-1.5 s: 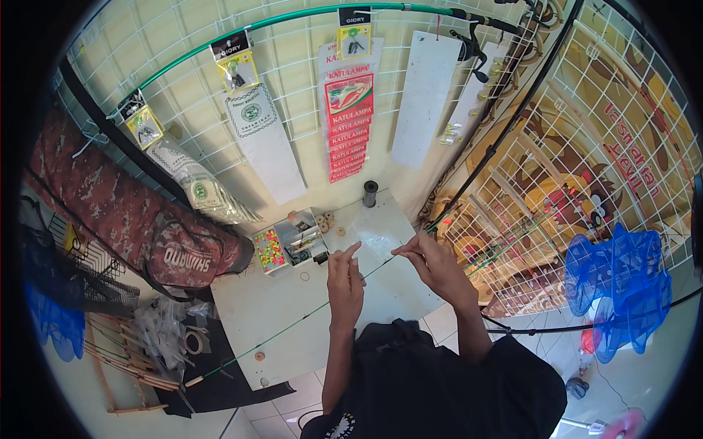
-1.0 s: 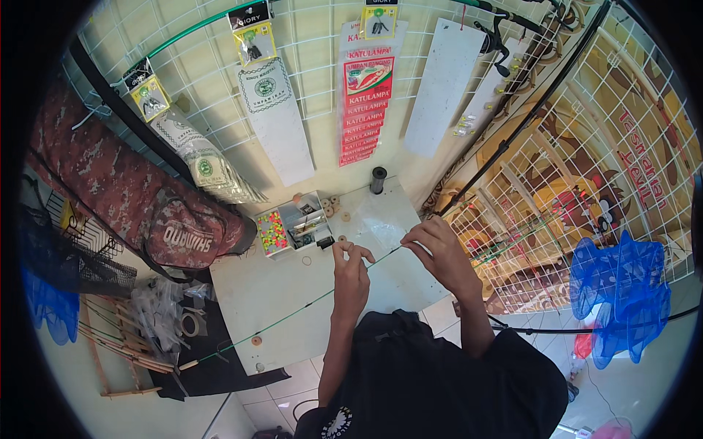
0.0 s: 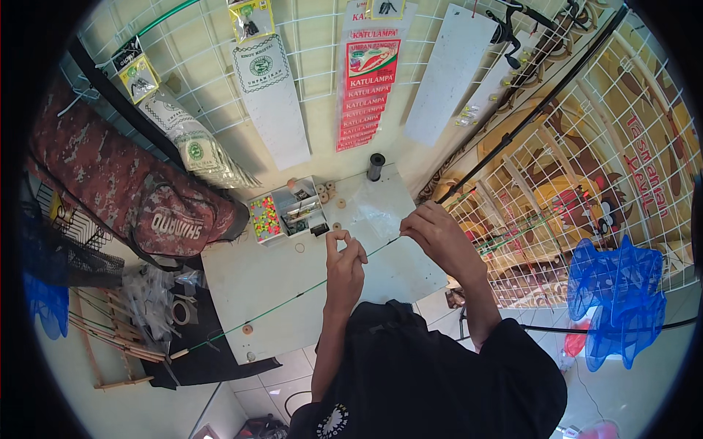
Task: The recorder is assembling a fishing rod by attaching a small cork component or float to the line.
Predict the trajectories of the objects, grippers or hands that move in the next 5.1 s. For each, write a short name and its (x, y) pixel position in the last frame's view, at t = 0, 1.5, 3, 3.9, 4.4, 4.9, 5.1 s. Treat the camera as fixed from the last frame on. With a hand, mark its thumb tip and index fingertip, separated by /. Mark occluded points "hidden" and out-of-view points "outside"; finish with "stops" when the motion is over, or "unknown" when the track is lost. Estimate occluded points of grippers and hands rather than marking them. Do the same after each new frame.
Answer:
left hand: (353, 252)/(359, 256) (368, 253)/(383, 240) stops

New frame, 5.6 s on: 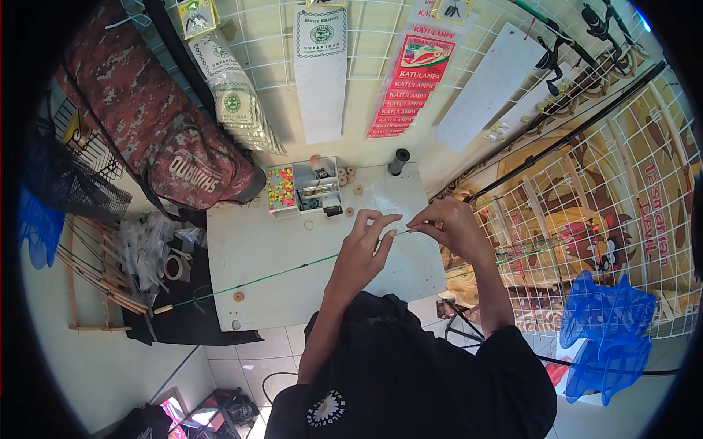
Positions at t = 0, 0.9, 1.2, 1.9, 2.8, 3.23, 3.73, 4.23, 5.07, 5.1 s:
left hand: (390, 233)/(398, 217) (408, 230)/(402, 216) (407, 233)/(399, 217) (403, 231)/(391, 223) (393, 227)/(387, 214) (396, 224)/(395, 215) (394, 222)/(390, 219) (395, 207)/(393, 210) (398, 220)/(397, 220) (397, 218)/(396, 219)

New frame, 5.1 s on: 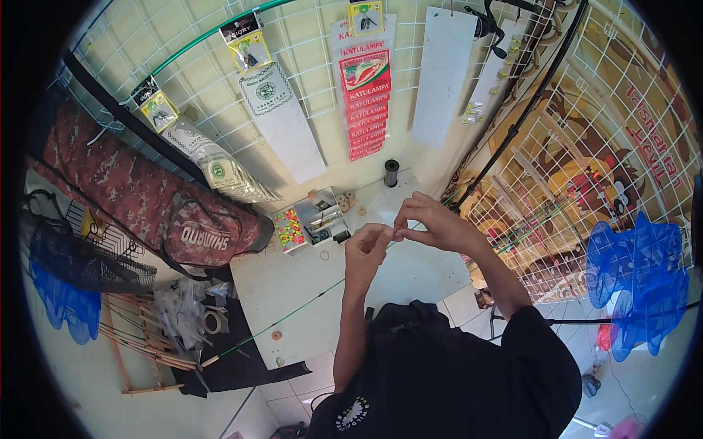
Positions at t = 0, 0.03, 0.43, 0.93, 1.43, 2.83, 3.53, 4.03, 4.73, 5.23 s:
thin green fishing rod with wooden handle: (388, 247) (388, 247) (388, 247) (388, 247) (388, 247) (388, 247) (388, 247) (388, 247) (388, 247) (367, 246)
left hand: (392, 231)/(392, 231) (390, 230)/(391, 231) (394, 235)/(388, 231) (393, 239)/(384, 231) (393, 237)/(386, 231) (393, 241)/(397, 234) (393, 261)/(392, 255) (394, 260)/(392, 256) (367, 249)/(364, 250) (342, 258)/(338, 259)
right hand: (401, 236)/(403, 231) (401, 236)/(402, 230) (401, 241)/(401, 234) (404, 246)/(404, 238) (406, 239)/(406, 232) (417, 229)/(420, 221) (423, 238)/(428, 231) (422, 238)/(427, 231) (401, 267)/(402, 262) (377, 237)/(372, 235)

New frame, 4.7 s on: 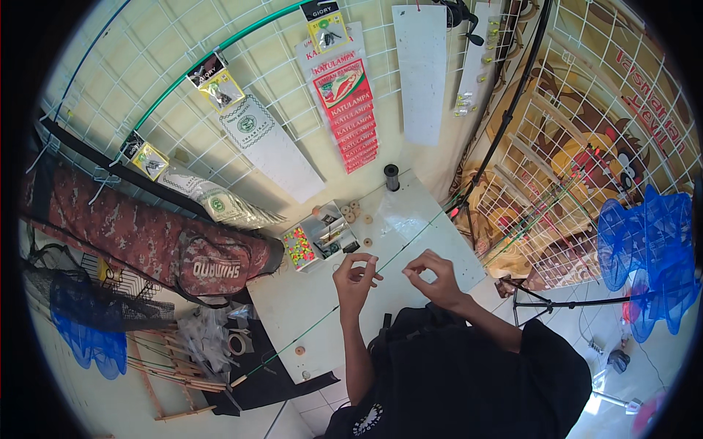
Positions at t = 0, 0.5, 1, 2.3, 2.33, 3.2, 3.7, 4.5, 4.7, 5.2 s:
thin green fishing rod with wooden handle: (387, 263) (365, 264) (330, 250) (223, 243) (224, 238) (267, 228) (267, 184) (283, 192) (283, 193) (282, 199)
left hand: (373, 261)/(370, 261) (349, 272)/(347, 273) (305, 291)/(299, 283) (234, 240)/(227, 232) (234, 237)/(226, 229) (266, 237)/(251, 216) (336, 261)/(328, 249) (338, 268)/(332, 263) (302, 295)/(291, 291) (307, 347)/(295, 344)
right hand: (408, 274)/(408, 269) (381, 248)/(376, 246) (371, 197)/(368, 199) (288, 298)/(275, 280) (285, 301)/(272, 284) (300, 241)/(293, 234) (303, 225)/(303, 215) (322, 243)/(321, 234) (326, 248)/(322, 239) (327, 251)/(323, 240)

